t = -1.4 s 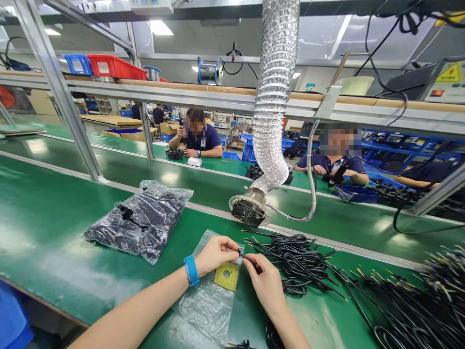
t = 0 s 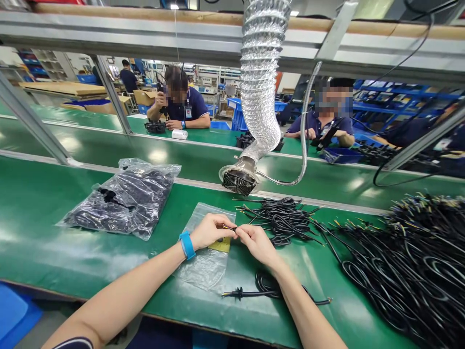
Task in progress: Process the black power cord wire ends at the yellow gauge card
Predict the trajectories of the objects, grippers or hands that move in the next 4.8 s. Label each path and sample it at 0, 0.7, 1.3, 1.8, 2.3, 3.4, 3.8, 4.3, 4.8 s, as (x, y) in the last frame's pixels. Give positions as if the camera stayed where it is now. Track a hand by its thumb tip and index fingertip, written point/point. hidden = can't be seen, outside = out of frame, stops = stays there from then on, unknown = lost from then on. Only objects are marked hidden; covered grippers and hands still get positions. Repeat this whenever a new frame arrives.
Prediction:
black power cord: (264, 279) (262, 280) (270, 280) (287, 274) (287, 276) hidden hidden hidden hidden
black power cord: hidden hidden hidden hidden hidden (289, 219) (292, 231) (299, 291) (272, 269)
small black strain relief sleeve: (233, 229) (232, 229) (242, 237) (256, 268) hidden hidden hidden hidden hidden
left hand: (238, 233)/(237, 230) (237, 230)/(237, 227) (244, 239)/(244, 237) (244, 240)/(244, 239) (244, 238)/(240, 240) (242, 238)/(242, 245) (176, 211)/(177, 218) (130, 197)/(130, 198) (118, 195)/(119, 190)
right hand: (235, 228)/(236, 241) (237, 229)/(239, 241) (244, 237)/(241, 244) (259, 271)/(257, 265) (266, 284)/(277, 279) (277, 217)/(275, 209) (289, 201)/(283, 200) (236, 233)/(230, 226) (232, 239)/(228, 242)

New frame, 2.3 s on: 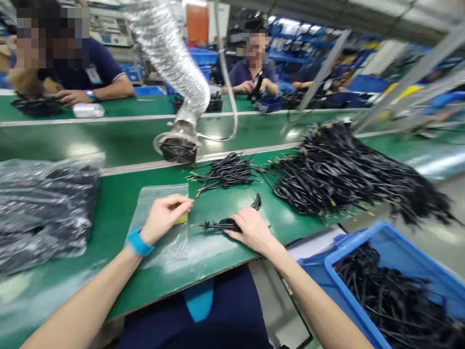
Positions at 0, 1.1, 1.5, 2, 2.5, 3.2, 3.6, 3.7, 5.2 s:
black power cord: hidden (214, 167) (217, 176) (207, 227) (199, 218) stops
small black strain relief sleeve: hidden hidden hidden hidden outside (137, 177) (138, 177) (138, 177) (150, 182)
left hand: (194, 202)/(194, 205) (195, 203)/(198, 209) (105, 206)/(113, 213) (31, 216)/(33, 217) outside (139, 173)/(138, 172) (138, 175)/(139, 174) (138, 175)/(139, 173) (151, 178)/(151, 175)
right hand: (225, 229)/(233, 221) (222, 172)/(221, 166) (227, 153)/(224, 155) (186, 200)/(180, 197) (187, 208)/(185, 212) (210, 168)/(208, 168) (227, 150)/(226, 153) (229, 149)/(228, 153) (165, 269)/(196, 261)

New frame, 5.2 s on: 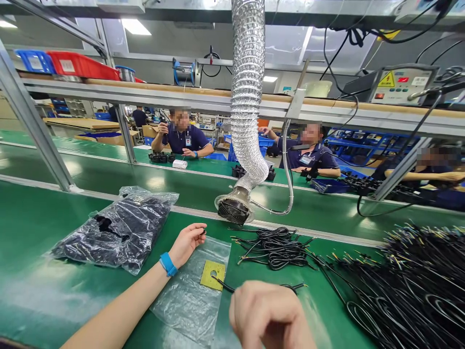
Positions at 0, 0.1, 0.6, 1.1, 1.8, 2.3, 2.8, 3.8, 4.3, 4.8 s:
black power cord: (280, 289) (280, 289) (276, 292) (277, 291) (277, 290) (272, 288) (269, 282) stops
small black strain relief sleeve: (203, 231) (204, 231) (203, 233) (204, 234) (204, 233) (204, 233) (215, 239) (218, 246) (219, 246) (223, 253)
left hand: (205, 228)/(206, 225) (206, 229)/(206, 225) (206, 231)/(206, 228) (206, 231)/(206, 228) (206, 231)/(207, 228) (205, 230)/(206, 228) (216, 238)/(216, 233) (221, 246)/(223, 241) (221, 246)/(223, 242) (225, 254)/(225, 247)
right hand: (237, 339)/outside (219, 292)/(224, 305) (220, 281)/(226, 279) (226, 292)/(229, 291) (233, 276)/(228, 283) (232, 278)/(230, 287) (235, 252)/(232, 257) (233, 257)/(228, 255) (233, 256)/(229, 255) (229, 259)/(225, 260)

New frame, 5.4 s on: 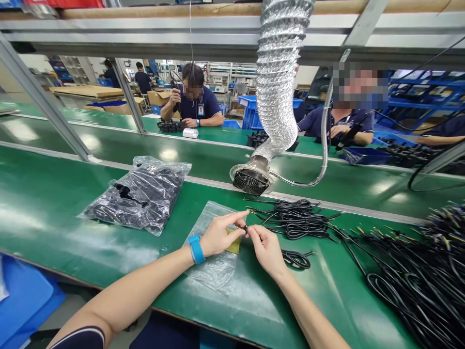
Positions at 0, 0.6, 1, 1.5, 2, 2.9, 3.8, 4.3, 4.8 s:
black power cord: (289, 258) (291, 257) (293, 258) (292, 258) (294, 258) (307, 269) (379, 290) hidden hidden
small black strain relief sleeve: (244, 228) (244, 228) (244, 228) (244, 225) (244, 226) (283, 250) hidden hidden hidden
left hand: (243, 229)/(251, 212) (241, 228)/(248, 209) (241, 227)/(248, 209) (238, 224)/(246, 207) (243, 228)/(247, 224) (240, 227)/(246, 221) (212, 196)/(215, 194) (138, 206)/(141, 210) (142, 201)/(141, 203)
right hand: (249, 226)/(246, 239) (249, 227)/(245, 238) (248, 225)/(246, 240) (248, 226)/(243, 226) (247, 227)/(243, 236) (298, 261)/(294, 262) (350, 265)/(364, 264) (272, 203)/(271, 202) (282, 199)/(283, 205)

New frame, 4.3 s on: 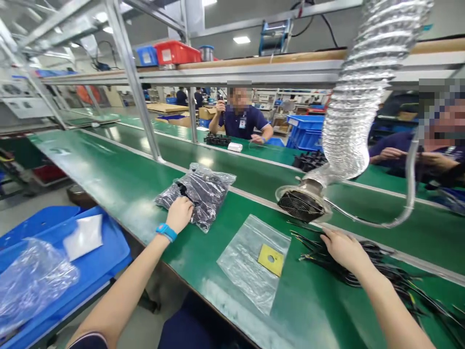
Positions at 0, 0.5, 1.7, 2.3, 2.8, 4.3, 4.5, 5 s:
black power cord: hidden (350, 248) (349, 322) (362, 337) (362, 330) (360, 327) stops
small black strain relief sleeve: hidden hidden hidden (265, 225) (278, 244) stops
left hand: (193, 204)/(194, 208) (195, 200)/(193, 202) (234, 211)/(237, 214) (264, 224)/(269, 222) (282, 242)/(282, 240) stops
right hand: (323, 235)/(320, 233) (340, 233)/(339, 239) (287, 263)/(281, 258) (291, 271)/(283, 274) (300, 262)/(292, 255) (296, 264)/(287, 259) stops

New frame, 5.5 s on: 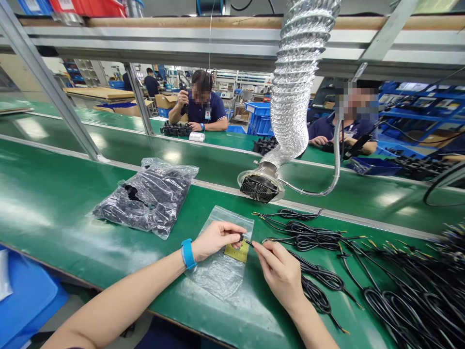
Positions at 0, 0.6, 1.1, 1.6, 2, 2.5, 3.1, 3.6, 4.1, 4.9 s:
black power cord: (311, 292) (311, 296) (309, 305) (306, 303) (311, 305) (371, 339) outside hidden hidden hidden
black power cord: (318, 273) (318, 273) (318, 273) (318, 273) (318, 273) (318, 273) (318, 273) (309, 271) (290, 268) (301, 283)
small black strain relief sleeve: (241, 238) (247, 244) (250, 245) (248, 248) (251, 243) (329, 284) hidden hidden hidden hidden
left hand: (245, 237)/(248, 232) (244, 243)/(252, 226) (250, 247)/(253, 222) (254, 251)/(256, 245) (249, 246)/(251, 243) (249, 250)/(248, 232) (243, 237)/(245, 234) (213, 199)/(214, 198) (152, 204)/(155, 205) (159, 203)/(156, 202)
right hand: (261, 249)/(251, 243) (255, 248)/(249, 257) (257, 246)/(251, 254) (255, 247)/(251, 260) (255, 248)/(254, 242) (346, 298)/(335, 286) outside (290, 261)/(286, 258) (273, 263)/(274, 263) (257, 256)/(249, 257)

